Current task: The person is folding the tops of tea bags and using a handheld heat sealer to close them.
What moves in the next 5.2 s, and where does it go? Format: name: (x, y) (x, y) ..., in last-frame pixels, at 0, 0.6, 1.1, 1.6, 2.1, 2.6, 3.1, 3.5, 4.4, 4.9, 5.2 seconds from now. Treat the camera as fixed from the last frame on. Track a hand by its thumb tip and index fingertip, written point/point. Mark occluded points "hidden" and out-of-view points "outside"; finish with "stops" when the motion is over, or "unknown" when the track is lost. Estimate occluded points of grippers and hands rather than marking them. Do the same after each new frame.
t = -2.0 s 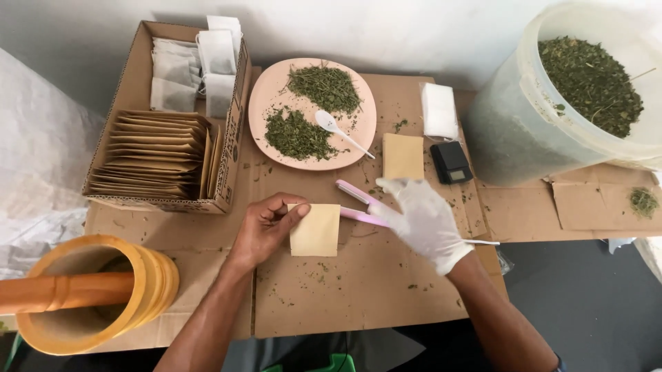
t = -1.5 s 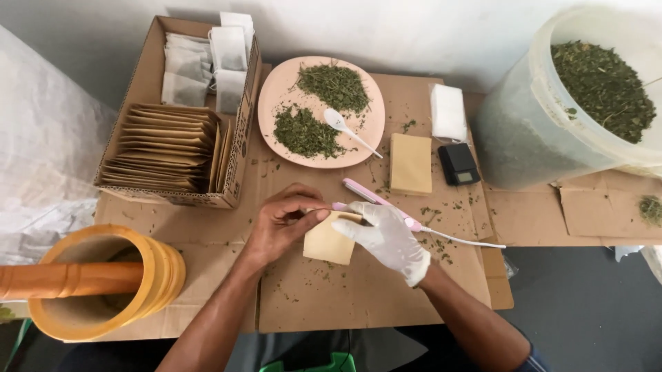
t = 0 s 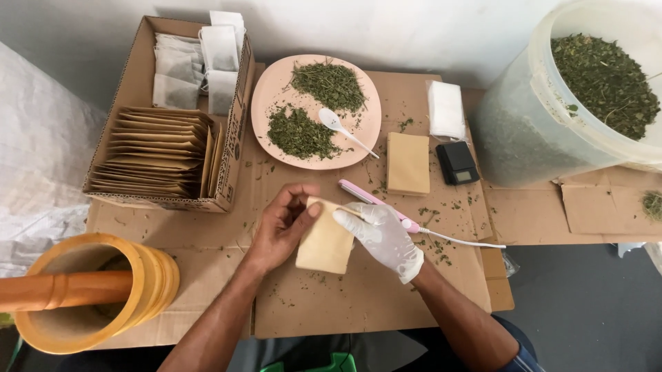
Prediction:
brown paper tea sachet: (326, 239) (321, 206) (317, 203) (327, 211) (335, 217) stops
pink handheld heat sealer: (374, 205) (374, 205) (388, 191) (369, 208) (364, 205) (362, 204) (356, 208) (356, 204) (357, 204) (356, 208) (357, 202)
left hand: (314, 208)/(315, 190) (300, 206)/(308, 201) (287, 200)/(299, 197) (304, 208)/(317, 204) (311, 211)/(325, 210) (311, 212)/(323, 208) (332, 217)/(335, 187) (330, 209)/(334, 191) (340, 211)/(337, 200) (341, 215)/(335, 202) (337, 210)/(328, 208)
right hand: (335, 217)/(332, 220) (365, 214)/(383, 184) (385, 211)/(396, 184) (365, 233)/(368, 188) (360, 222)/(366, 192) (362, 219)/(366, 195) (359, 220)/(364, 199) (359, 219)/(364, 197) (368, 208)/(354, 216) (366, 208)/(356, 226) (363, 204)/(361, 229)

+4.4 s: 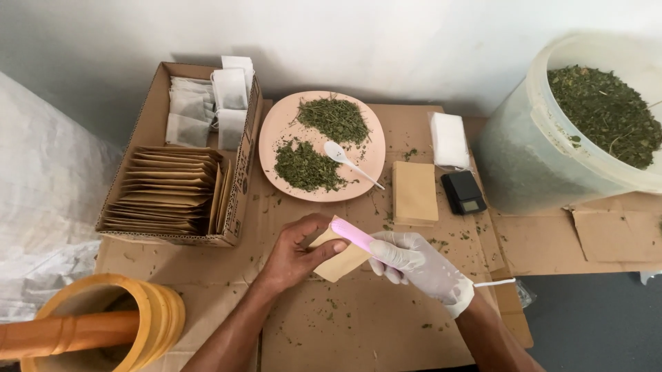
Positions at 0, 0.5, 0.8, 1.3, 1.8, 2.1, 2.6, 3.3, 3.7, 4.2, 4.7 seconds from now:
brown paper tea sachet: (340, 258) (340, 256) (339, 255) (336, 256) (337, 267) (338, 265) (339, 261) (337, 256) (340, 246) (345, 237) (345, 235)
pink handheld heat sealer: (361, 239) (361, 243) (360, 237) (356, 236) (358, 237) (357, 237) (356, 239) (356, 239) (364, 228) stops
left hand: (345, 245)/(342, 234) (346, 249)/(340, 235) (343, 243)/(334, 241) (339, 244)/(343, 217) (338, 248)/(341, 220) (338, 247)/(342, 222) (341, 246)/(343, 225) (339, 243)/(340, 224) (334, 236)/(339, 229) (323, 230)/(330, 229) (324, 229)/(333, 227)
right hand: (373, 241)/(360, 248) (371, 241)/(362, 259) (367, 238)/(367, 262) (358, 249)/(366, 228) (363, 248)/(368, 227) (365, 249)/(369, 227) (363, 248)/(367, 229) (361, 252)/(365, 231) (367, 236)/(364, 225) (381, 225)/(372, 235) (379, 225)/(372, 244)

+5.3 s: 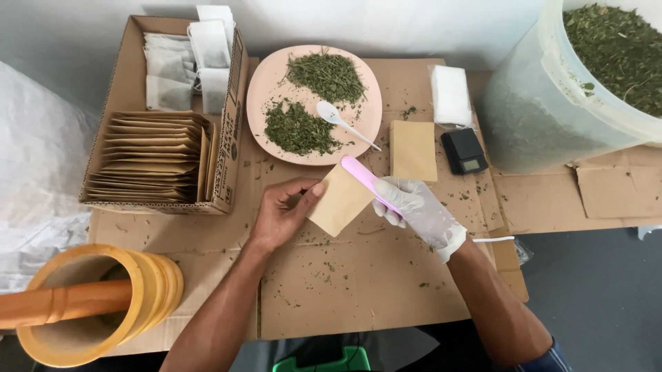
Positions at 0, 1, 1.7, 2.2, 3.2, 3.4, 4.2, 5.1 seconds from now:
brown paper tea sachet: (340, 200) (333, 201) (331, 207) (329, 208) (331, 210) (331, 209) (286, 189) (313, 192)
pink handheld heat sealer: (367, 181) (357, 183) (355, 187) (354, 189) (354, 191) (355, 195) (372, 208) (370, 231)
left hand: (320, 192)/(329, 191) (313, 186)/(322, 192) (314, 192)/(322, 190) (313, 190)/(321, 185) (315, 195)/(322, 191) (315, 194)/(320, 188) (248, 185)/(254, 179) (278, 198)/(288, 189)
right hand: (377, 180)/(370, 194) (361, 188)/(362, 189) (358, 200)/(369, 178) (357, 202)/(366, 180) (359, 197)/(362, 195) (356, 205)/(362, 193) (373, 226)/(378, 190) (344, 199)/(345, 188)

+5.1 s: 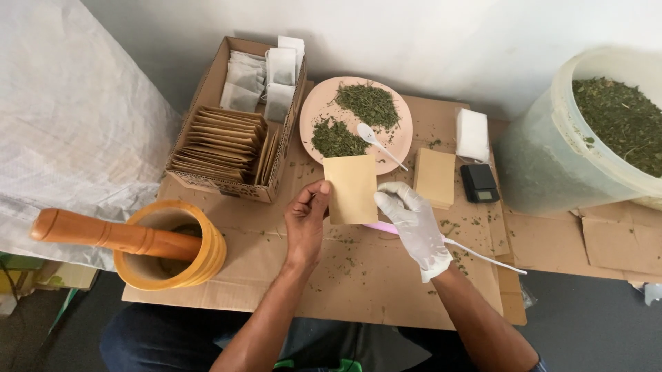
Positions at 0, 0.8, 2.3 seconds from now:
brown paper tea sachet: (351, 189) (357, 183) (368, 188)
left hand: (323, 188)/(331, 185) (340, 192)/(347, 186) (342, 130)/(349, 119)
right hand: (375, 198)/(377, 190) (362, 191)/(369, 188) (393, 194)/(397, 175)

